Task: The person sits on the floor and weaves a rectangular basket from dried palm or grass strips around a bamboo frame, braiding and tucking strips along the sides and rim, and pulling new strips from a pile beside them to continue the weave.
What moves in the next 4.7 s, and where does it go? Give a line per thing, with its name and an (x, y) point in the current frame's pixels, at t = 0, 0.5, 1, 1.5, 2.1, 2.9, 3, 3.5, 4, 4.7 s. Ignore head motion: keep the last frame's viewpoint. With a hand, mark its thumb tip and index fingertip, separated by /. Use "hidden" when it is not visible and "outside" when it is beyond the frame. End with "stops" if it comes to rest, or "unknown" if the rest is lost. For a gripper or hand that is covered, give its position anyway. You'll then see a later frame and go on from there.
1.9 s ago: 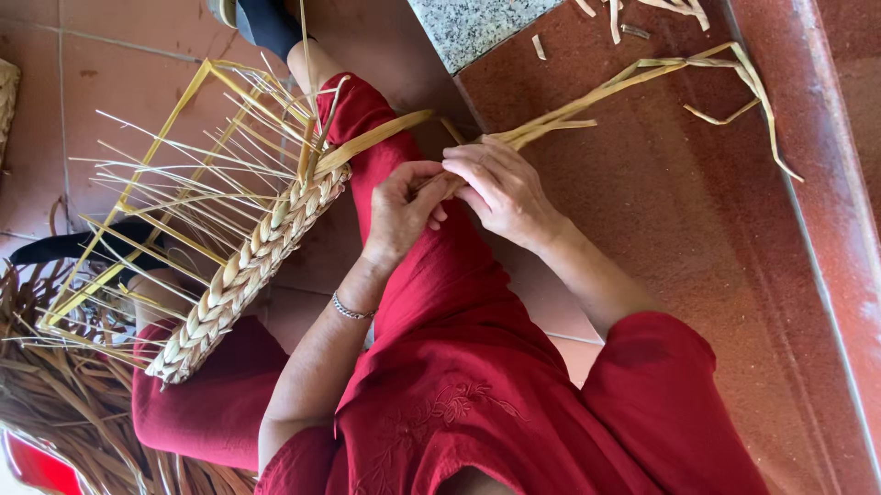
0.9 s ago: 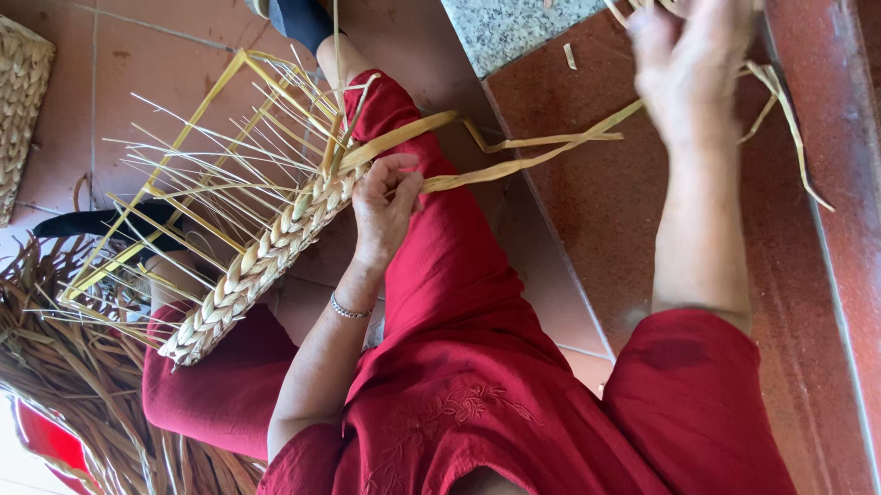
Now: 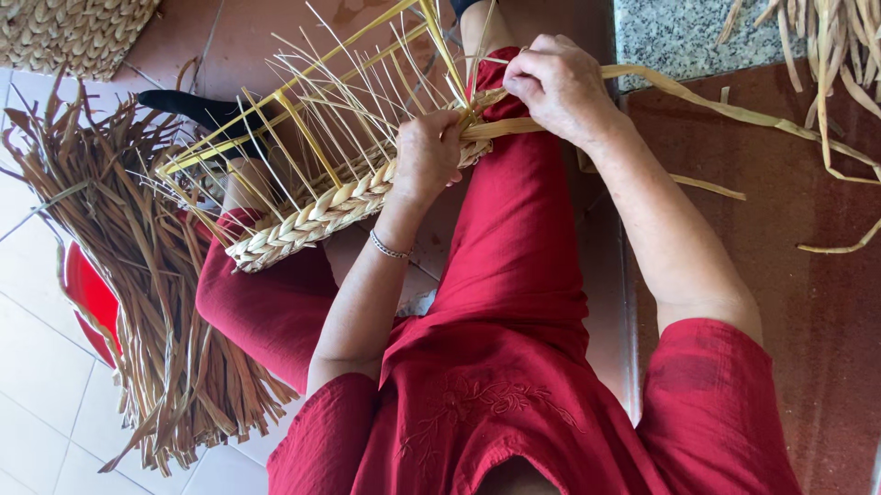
partly woven rectangular basket: (330, 165) (330, 160) (331, 158) (335, 156) (334, 94) (389, 170) (391, 167) (399, 148) (379, 164) (357, 184)
long dried palm strip: (702, 102) (691, 110) (695, 106) (689, 86) (585, 90) (387, 285) stops
left hand: (456, 122)/(463, 116) (453, 125)/(466, 118) (468, 118)/(472, 126) (482, 101)/(477, 120) outside/(356, 30) (301, 250)/(307, 260) (308, 246)/(308, 252) (320, 237)/(305, 203) (312, 283)/(297, 232) (290, 282)/(291, 276)
right hand: (505, 78)/(510, 78) (475, 105)/(468, 99) (508, 132)/(518, 119) (479, 94)/(488, 83) (505, 19)/(513, 33) (484, 209)/(516, 196) (494, 207)/(525, 198) (433, 237)/(442, 198) (367, 282)/(346, 296) (425, 212)/(429, 203)

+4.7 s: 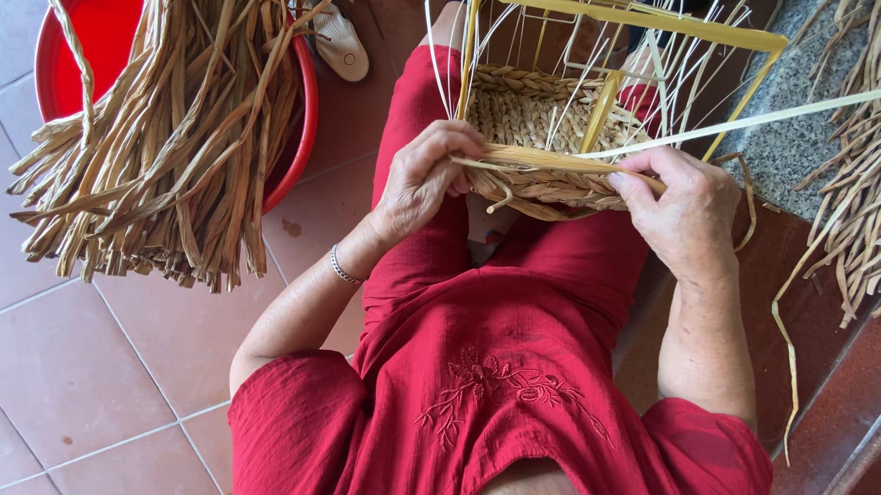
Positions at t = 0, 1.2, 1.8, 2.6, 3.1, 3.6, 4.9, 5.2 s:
long dried palm strip: (544, 213) (625, 242) (535, 215) (612, 165) (642, 137) (648, 126) (674, 145) (621, 143)
left hand: (460, 158)/(474, 154) (490, 137)/(485, 127) (481, 162)/(506, 126) (498, 152)/(500, 136) (497, 150)/(499, 133) (496, 172)/(501, 150) (481, 158)/(500, 146) (494, 178)/(497, 137)
right hand: (616, 173)/(630, 168) (515, 187)/(543, 191) (530, 217)/(542, 212) (542, 208)/(558, 195) (584, 150)/(607, 122) (533, 192)/(539, 193) (740, 147)/(740, 147) (667, 163)/(671, 155)

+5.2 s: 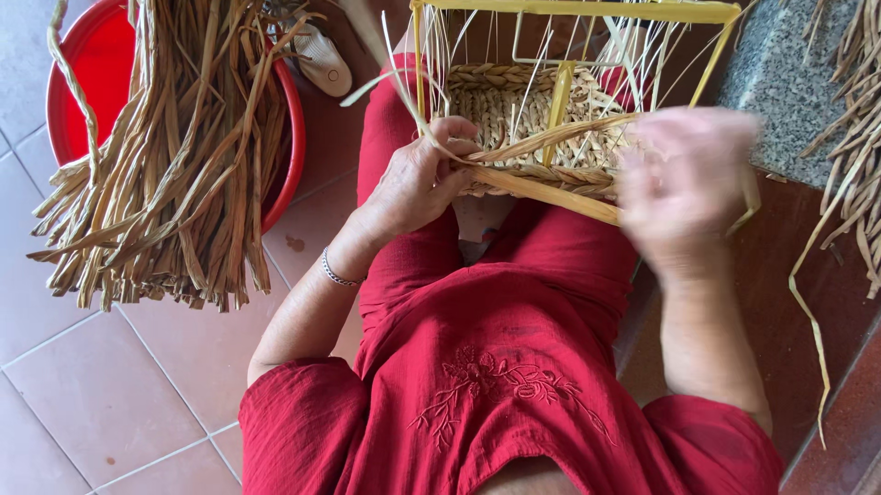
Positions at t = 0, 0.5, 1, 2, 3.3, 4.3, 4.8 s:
partly woven rectangular basket: (548, 107) (549, 105) (553, 104) (553, 108) (545, 110) (542, 109) (537, 125)
long dried palm strip: (585, 128) (633, 158) (637, 165) (610, 173) (550, 193) (530, 195) (584, 216)
left hand: (468, 175)/(466, 135) (463, 184)/(460, 178) (463, 191)/(459, 185) (470, 129)/(468, 104) (488, 159)/(511, 131) (500, 161)/(492, 151) (499, 157)/(513, 117)
right hand: (636, 143)/(638, 136) (492, 172)/(508, 164) (482, 179)/(482, 136) (532, 191)/(544, 203) (588, 153)/(598, 146) (537, 175)/(571, 183) (722, 215)/(770, 211)

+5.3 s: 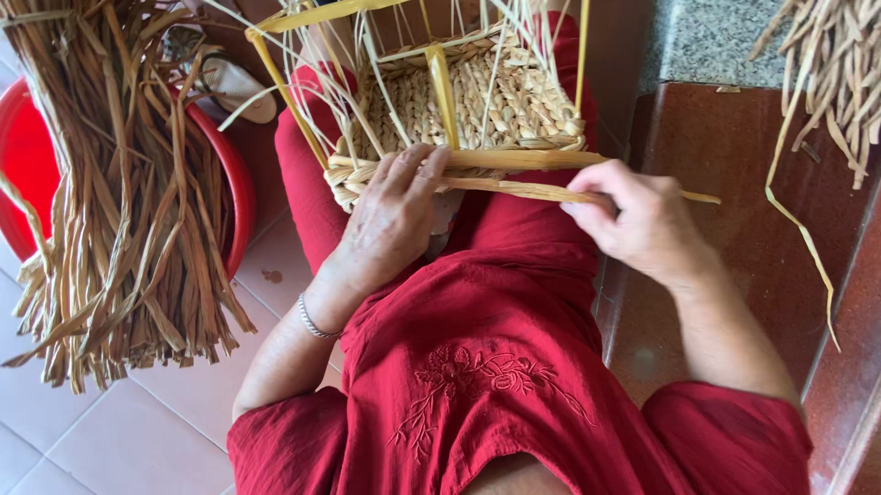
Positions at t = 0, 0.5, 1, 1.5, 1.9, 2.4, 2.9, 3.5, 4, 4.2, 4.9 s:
partly woven rectangular basket: (447, 99) (442, 84) (443, 83) (436, 93) (451, 94) (434, 87) (429, 78) (426, 81) (427, 72) (426, 74) (417, 75)
long dried palm strip: (551, 193) (416, 36) (410, 22) (467, 84) (479, 102) (585, 96) (647, 158) (609, 161) (608, 171) (608, 171) (519, 160)
left hand: (431, 195)/(443, 147) (425, 134)/(398, 99) (468, 144)/(462, 136) (350, 173)/(320, 146) (333, 141)/(335, 152) (312, 124)/(313, 133) (305, 129)/(304, 132) outside outside outside (426, 150)/(439, 94)
right hand: (565, 202)/(577, 187) (460, 115)/(462, 109) (467, 96)/(450, 79) (519, 130)/(503, 99) (543, 126)/(537, 137) (656, 131)/(633, 153) (727, 153)/(708, 158) (665, 160)/(657, 165) outside outside (513, 123)/(528, 109)

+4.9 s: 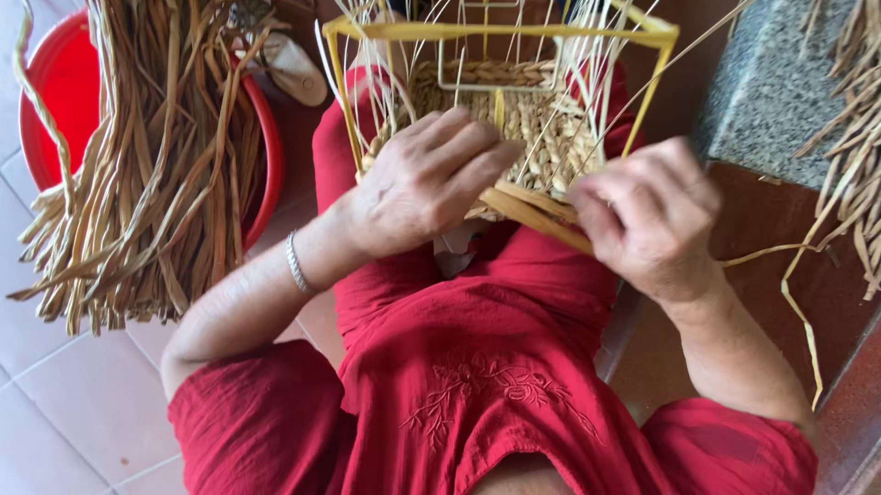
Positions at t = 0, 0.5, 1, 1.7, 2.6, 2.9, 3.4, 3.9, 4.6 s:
partly woven rectangular basket: (493, 121) (492, 129) (487, 131) (488, 132) (486, 137) (481, 137) (482, 144) (477, 134) (475, 137)
long dried palm strip: (564, 213) (556, 223) (564, 225) (566, 199) (553, 218) (560, 235) (620, 254) (618, 124) (613, 168)
left hand: (483, 189)/(512, 145) (463, 217)/(485, 179) (533, 174)/(501, 179) (521, 237)/(519, 208) (511, 173)/(506, 158) (511, 180)/(521, 142) (532, 223)/(555, 201) (514, 167)/(509, 154) (510, 177)/(491, 164)
right hand: (569, 179)/(588, 172) (562, 224)/(578, 226) (556, 253)/(582, 241) (582, 181)/(601, 178) (553, 208)/(579, 217) (565, 236)/(590, 240) (617, 272)/(632, 258) (542, 203)/(568, 153) (584, 181)/(557, 167)

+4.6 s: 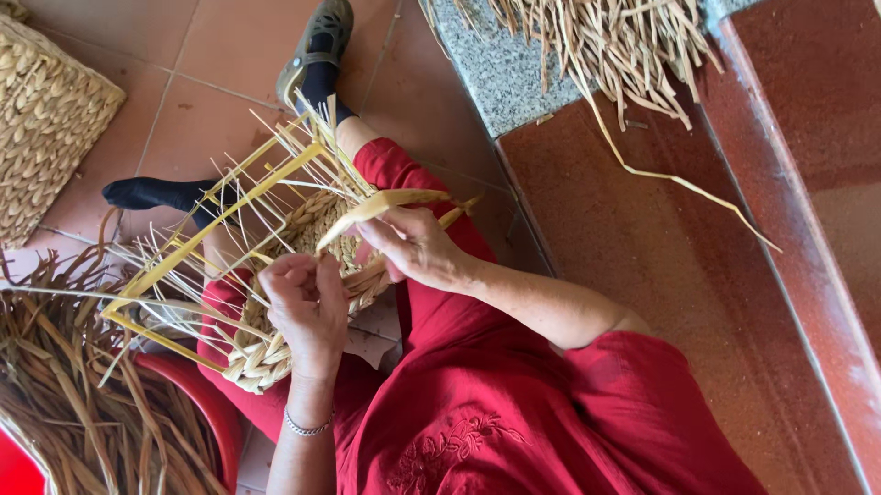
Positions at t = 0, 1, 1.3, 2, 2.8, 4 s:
partly woven rectangular basket: (275, 261) (294, 256) (305, 256) (284, 250) (286, 236) (295, 249)
long dried palm strip: (379, 203) (386, 257) (391, 259) (424, 266) (423, 245) (376, 261)
dried palm strip with thin tail: (626, 165) (626, 165) (626, 165) (635, 168) (539, 92) (481, 157)
left hand: (328, 263)/(307, 266) (378, 297)/(372, 286) (358, 258)/(348, 254) (360, 279)/(347, 267) (366, 276)/(358, 263) (385, 297)/(376, 281)
right hand: (367, 226)/(351, 231) (368, 254)/(403, 229) (400, 256)/(424, 237) (544, 92)/(543, 72) (527, 89)/(525, 70) (383, 248)/(379, 243)

